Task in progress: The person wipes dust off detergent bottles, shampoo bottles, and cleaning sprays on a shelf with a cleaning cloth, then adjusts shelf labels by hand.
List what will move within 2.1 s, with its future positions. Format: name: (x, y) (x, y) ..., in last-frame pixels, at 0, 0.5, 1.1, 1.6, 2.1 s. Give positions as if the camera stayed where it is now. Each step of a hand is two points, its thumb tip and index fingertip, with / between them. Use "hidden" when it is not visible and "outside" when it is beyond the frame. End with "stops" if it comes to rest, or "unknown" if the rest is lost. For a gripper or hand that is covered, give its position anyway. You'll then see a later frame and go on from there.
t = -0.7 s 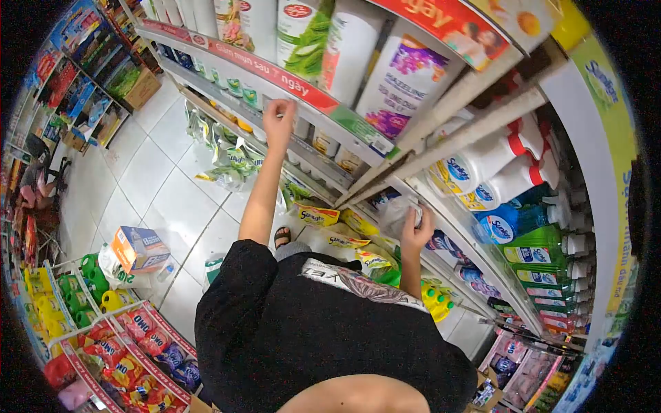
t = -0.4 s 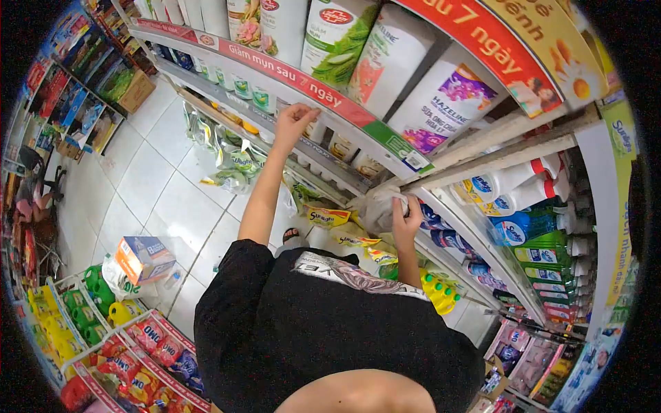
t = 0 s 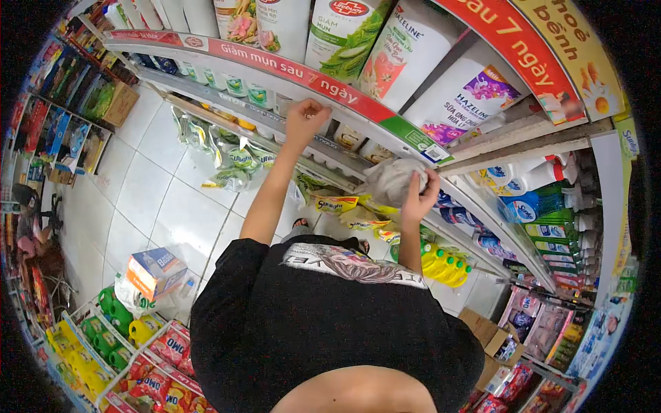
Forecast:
grey-white cleaning cloth: (393, 182) (404, 179) (444, 200) (456, 207) (460, 209)
left hand: (327, 107)/(325, 114) (328, 105)/(325, 112) (324, 103)/(320, 105) stops
right hand: (417, 174)/(422, 170) (427, 174)/(436, 171) (459, 198)/(468, 196) (472, 204)/(479, 202) (473, 207)/(480, 203)

